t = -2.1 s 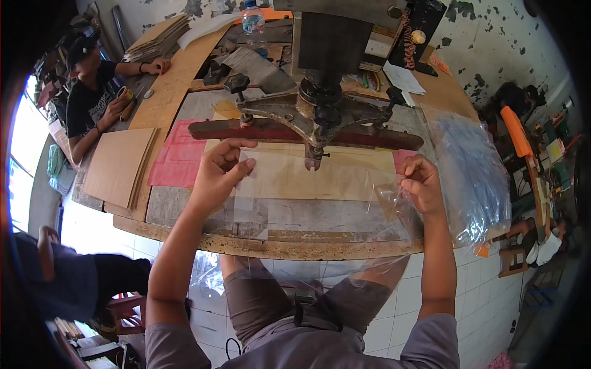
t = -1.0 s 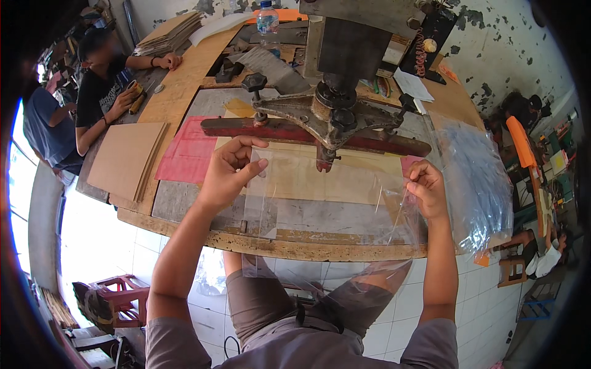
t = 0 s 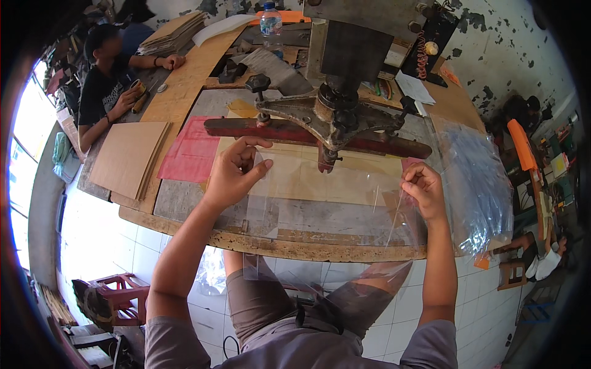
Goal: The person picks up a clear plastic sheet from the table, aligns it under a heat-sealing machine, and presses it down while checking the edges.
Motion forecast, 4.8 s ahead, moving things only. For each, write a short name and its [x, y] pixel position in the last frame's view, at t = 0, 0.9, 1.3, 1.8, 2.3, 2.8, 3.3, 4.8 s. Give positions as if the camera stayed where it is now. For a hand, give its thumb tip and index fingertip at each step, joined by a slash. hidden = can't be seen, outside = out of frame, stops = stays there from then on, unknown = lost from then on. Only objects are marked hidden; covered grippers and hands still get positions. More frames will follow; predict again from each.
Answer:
clear plastic sheet: [330, 221] [310, 247] [300, 254] [303, 270] [305, 270] [305, 271] [313, 270] [328, 264]
left hand: [268, 164]/[266, 147] [334, 294]/[330, 279] [345, 289]/[352, 283] [354, 285]/[358, 281] [357, 282]/[361, 279] [359, 288]/[355, 282] [369, 281]/[369, 278] [355, 278]/[361, 270]
right hand: [405, 184]/[409, 179] [389, 234]/[395, 226] [376, 243]/[379, 234] [360, 290]/[369, 270] [375, 283]/[370, 266] [356, 293]/[366, 272] [364, 289]/[376, 265] [379, 270]/[386, 259]

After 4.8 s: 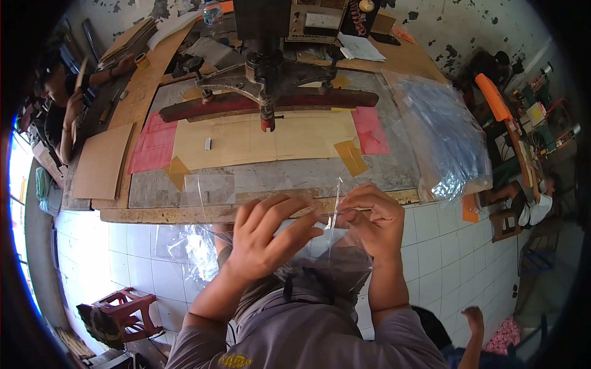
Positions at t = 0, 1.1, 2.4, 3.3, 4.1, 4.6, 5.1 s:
clear plastic sheet: [282, 217] [289, 212] [284, 202] [282, 199] [298, 197] [292, 197] [291, 198]
left hand: [314, 229]/[313, 216] [236, 230]/[226, 222] [228, 178]/[222, 165] [214, 170]/[216, 169] [224, 189]/[227, 193] [221, 175]/[222, 179] [221, 176]/[223, 180]
right hand: [337, 217]/[342, 205] [374, 177]/[371, 173] [353, 149]/[350, 151] [359, 150]/[351, 145] [365, 150]/[363, 149] [356, 152]/[355, 150] [357, 152]/[353, 150]

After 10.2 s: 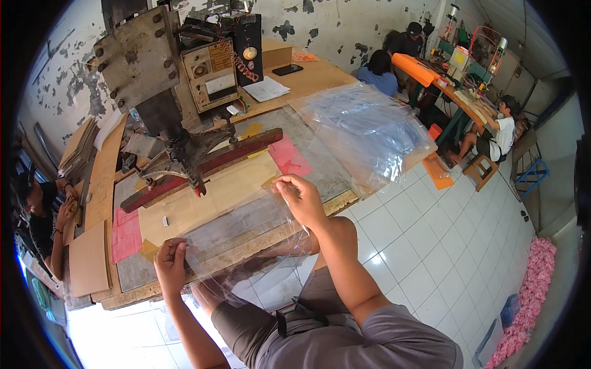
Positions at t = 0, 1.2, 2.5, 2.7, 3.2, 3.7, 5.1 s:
clear plastic sheet: [246, 243] [246, 243] [243, 247] [243, 247] [242, 247] [243, 247] [240, 263]
left hand: [182, 243]/[183, 245] [184, 246]/[185, 246] [186, 242]/[188, 240] [185, 238]/[189, 238] [186, 241]/[189, 241] [181, 239]/[183, 236] [157, 240]/[161, 236]
right hand: [279, 184]/[277, 184] [281, 185]/[278, 184] [290, 183]/[287, 181] [290, 182]/[287, 180] [291, 182]/[286, 181] [289, 179]/[285, 179] [295, 175]/[292, 177]

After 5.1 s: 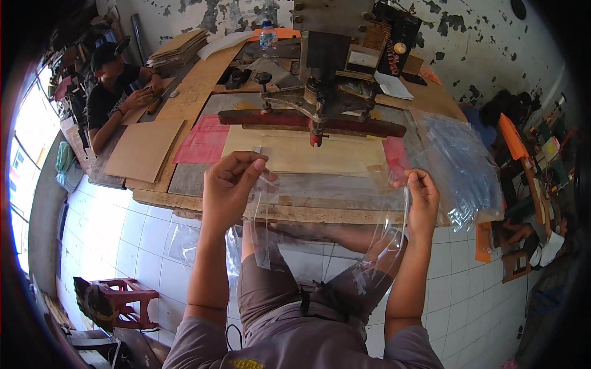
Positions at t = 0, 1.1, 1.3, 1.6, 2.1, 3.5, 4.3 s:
clear plastic sheet: [328, 223] [317, 226] [315, 220] [319, 213] [321, 213] [322, 230] [321, 213]
left hand: [259, 161]/[263, 159] [268, 210]/[264, 207] [266, 206]/[263, 206] [256, 208]/[256, 206] [255, 208]/[256, 207] [221, 219]/[218, 214] [254, 176]/[253, 182]
right hand: [411, 173]/[405, 174] [391, 216]/[389, 212] [389, 217]/[387, 213] [384, 217]/[385, 212] [380, 216]/[377, 215] [399, 223]/[398, 216] [381, 180]/[380, 181]

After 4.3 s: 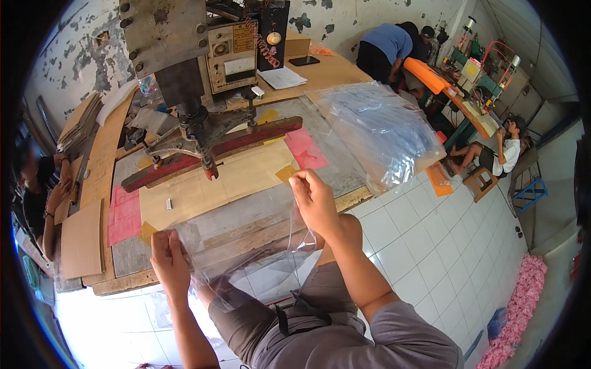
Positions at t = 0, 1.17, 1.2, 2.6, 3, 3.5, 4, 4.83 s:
clear plastic sheet: [248, 242] [241, 237] [241, 237] [247, 250] [246, 246] [247, 244] [244, 224] [233, 214]
left hand: [172, 234]/[175, 240] [177, 229]/[181, 231] [177, 228]/[181, 230] [175, 221]/[180, 224] [175, 222]/[180, 225] [177, 222]/[181, 227] [178, 199]/[174, 199] [181, 211]/[181, 200]
right hand: [292, 182]/[293, 183] [301, 175]/[299, 180] [301, 175]/[299, 180] [296, 171]/[293, 176] [296, 171]/[294, 178] [295, 171]/[294, 180] [277, 157]/[280, 157] [283, 164]/[279, 158]

